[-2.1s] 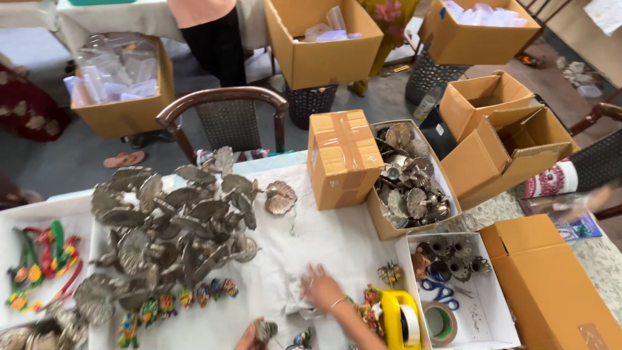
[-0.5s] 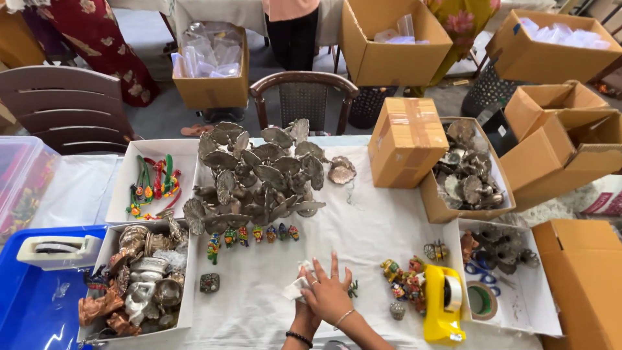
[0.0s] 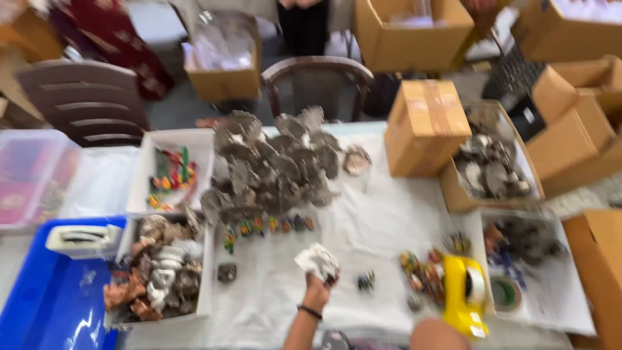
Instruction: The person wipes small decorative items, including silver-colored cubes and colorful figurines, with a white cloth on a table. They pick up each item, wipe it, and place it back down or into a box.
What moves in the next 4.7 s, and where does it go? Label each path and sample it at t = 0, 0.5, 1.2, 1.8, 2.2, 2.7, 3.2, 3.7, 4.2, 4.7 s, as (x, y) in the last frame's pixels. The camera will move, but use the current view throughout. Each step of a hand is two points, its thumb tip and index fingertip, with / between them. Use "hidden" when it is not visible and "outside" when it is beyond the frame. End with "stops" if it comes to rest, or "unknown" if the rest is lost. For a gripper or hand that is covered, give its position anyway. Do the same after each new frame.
white wiping cloth: (316, 261) (312, 272) (314, 253) (321, 263) (321, 259) (307, 275) (311, 271) (316, 293) (322, 311) (397, 285)
ornate silver cube: (330, 278) hidden hidden (326, 280) (330, 283) (326, 289) (322, 294) (318, 299) (228, 299) (220, 303)
left hand: (314, 259)/(326, 259) (315, 263)/(328, 261) (316, 262)/(324, 265) (319, 268)/(329, 263) (321, 265)/(331, 263) (321, 262)/(330, 260) (310, 255)/(319, 257) (308, 260)/(310, 266) (240, 302)/(223, 299) (286, 292)/(267, 286)

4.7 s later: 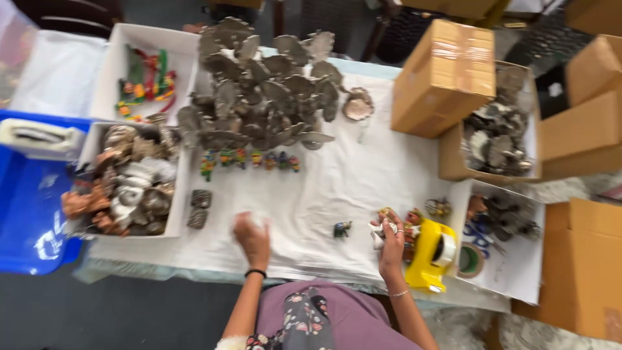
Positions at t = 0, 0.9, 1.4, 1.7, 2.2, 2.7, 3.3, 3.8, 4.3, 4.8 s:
white wiping cloth: (379, 233) hidden hidden (346, 216) (329, 202) (333, 200) (326, 201) (324, 200) (323, 199) (333, 206)
green and blue elephant figurine: (342, 229) (343, 245) (343, 224) (325, 203) (325, 200) (326, 196) (324, 200) (324, 196) (325, 192) (330, 188)
red and navy elephant figurine: (394, 239) (394, 239) (394, 239) (394, 239) (394, 239) (394, 239) (394, 239) (394, 239) (394, 239) (378, 210)
left hand: (267, 221)/(248, 212) (333, 256)/(336, 235) (341, 201)/(346, 211) (329, 201)/(329, 194) (321, 212)/(324, 197) (324, 211)/(320, 198) (318, 210)/(320, 198) (316, 208)/(319, 195) (319, 210)/(319, 189) (383, 239)/(393, 238)
right hand: (383, 221)/(384, 211) (344, 227)/(345, 226) (351, 204)/(352, 206) (356, 198)/(355, 199) (330, 205)/(334, 185) (335, 200)/(339, 187) (329, 208)/(328, 198) (330, 210)/(328, 191) (330, 207)/(327, 191) (336, 201)/(335, 190)

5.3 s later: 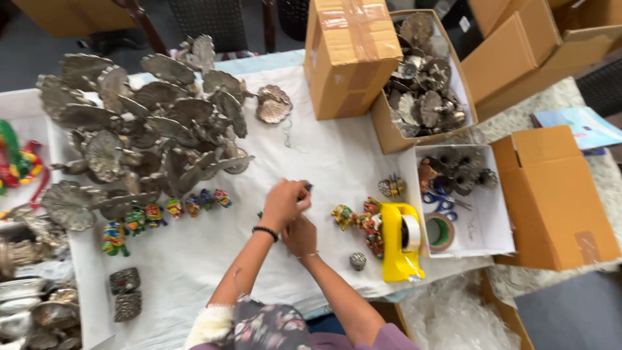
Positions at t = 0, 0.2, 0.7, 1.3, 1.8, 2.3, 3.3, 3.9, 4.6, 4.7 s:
white wiping cloth: (285, 227) (286, 228) (287, 230) (277, 246) (276, 243) hidden hidden hidden hidden hidden
green and blue elephant figurine: (260, 215) (260, 215) (272, 223) (253, 206) (263, 205) (265, 191) (262, 190) stops
red and navy elephant figurine: (304, 191) (278, 193) stops
left hand: (311, 203)/(313, 189) (282, 199)/(279, 191) (277, 236)/(270, 214) (261, 209)/(245, 197) (261, 219)/(257, 212) (270, 206)/(264, 204) (265, 211)/(257, 204) (264, 210)/(259, 206) (285, 204)/(259, 201) (285, 202)/(260, 199)
right hand: (283, 221)/(284, 211) (284, 222)/(280, 213) (294, 222)/(289, 220) (281, 241)/(278, 242) (280, 240)/(278, 241) (279, 241)/(282, 241) (277, 239)/(277, 239) (278, 239)/(276, 238) (276, 242)/(281, 241) (276, 242)/(282, 242)

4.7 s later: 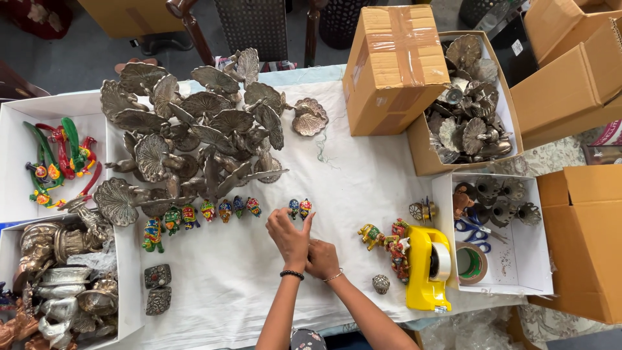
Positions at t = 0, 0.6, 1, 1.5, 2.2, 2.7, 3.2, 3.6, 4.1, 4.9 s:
white wiping cloth: hidden hidden hidden hidden hidden hidden hidden hidden (282, 237) (269, 231)
green and blue elephant figurine: (294, 207) (290, 203) (319, 204) (321, 212) (326, 213) (326, 213) (326, 213) (346, 218) hidden hidden
left hand: (312, 216)/(288, 211) (291, 215)/(288, 210) (314, 216)/(312, 210) (313, 224)/(310, 216) (298, 226)/(296, 209) (298, 230)/(298, 208) (313, 223)/(305, 204) (342, 233)/(342, 207) (290, 247)/(289, 244) (281, 248)/(278, 232)
right hand: (300, 254)/(305, 253) (302, 252)/(300, 251) (301, 252)/(306, 253) (300, 252)/(304, 251) (300, 251)/(303, 250) (300, 250)/(302, 248) (300, 251)/(305, 249) (299, 254)/(302, 246) (290, 239)/(287, 233) (276, 242)/(277, 223)

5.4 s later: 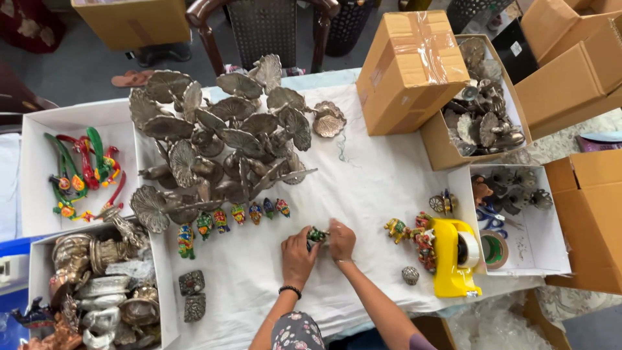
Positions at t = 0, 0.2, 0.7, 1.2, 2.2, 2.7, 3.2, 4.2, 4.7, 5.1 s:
white wiping cloth: (307, 230) (307, 228) hidden hidden hidden (292, 249) hidden hidden hidden (302, 248)
green and blue elephant figurine: (316, 236) (314, 239) (310, 245) (318, 236) (346, 241) (314, 214) stops
left hand: (320, 245)/(309, 227) (316, 250)/(309, 234) (315, 249)/(309, 233) (318, 247)/(312, 235) (316, 255)/(305, 242) (274, 237)/(297, 227) (311, 244)/(316, 235) (299, 238)/(306, 242) (300, 241)/(303, 242) (293, 234)/(304, 241)
right hand: (330, 224)/(331, 236) (312, 238)/(314, 224) (314, 223)/(317, 234) (331, 219)/(323, 224) (354, 230)/(350, 232) (291, 261)/(289, 253) (316, 229)/(316, 236) (307, 248)/(310, 247) (312, 243)/(317, 254) (313, 250)/(311, 250)

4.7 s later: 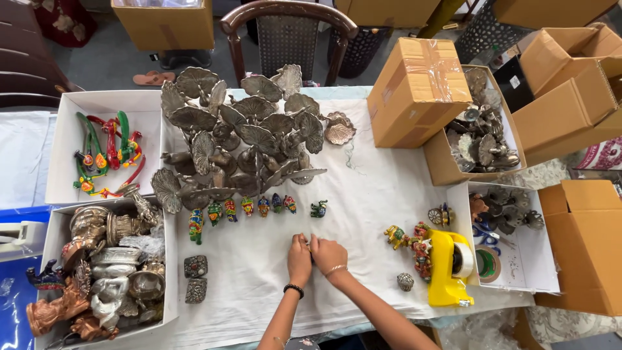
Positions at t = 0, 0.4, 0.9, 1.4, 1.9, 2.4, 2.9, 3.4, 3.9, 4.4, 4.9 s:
white wiping cloth: hidden (306, 240) (316, 247) (317, 264) (313, 258) (318, 260) (322, 265) (326, 270) (327, 275) (324, 279) (338, 297)
left hand: (302, 236)/(305, 238) (296, 230)/(306, 237) (300, 233)/(309, 239) (312, 238)/(312, 237) (309, 236)/(308, 237) (312, 239)/(310, 242) (307, 245)/(307, 249) (312, 256)/(312, 261) (310, 261)/(311, 265) (309, 257)/(310, 263) (331, 268)/(329, 272)
right hand: (314, 238)/(318, 250) (316, 243)/(314, 242) (323, 241)/(327, 225) (318, 267)/(321, 238) (316, 260)/(317, 244) (320, 269)/(319, 246) (327, 265)/(316, 254) (324, 269)/(324, 265) (321, 274)/(323, 266) (322, 278)/(325, 267) (332, 297)/(324, 293)

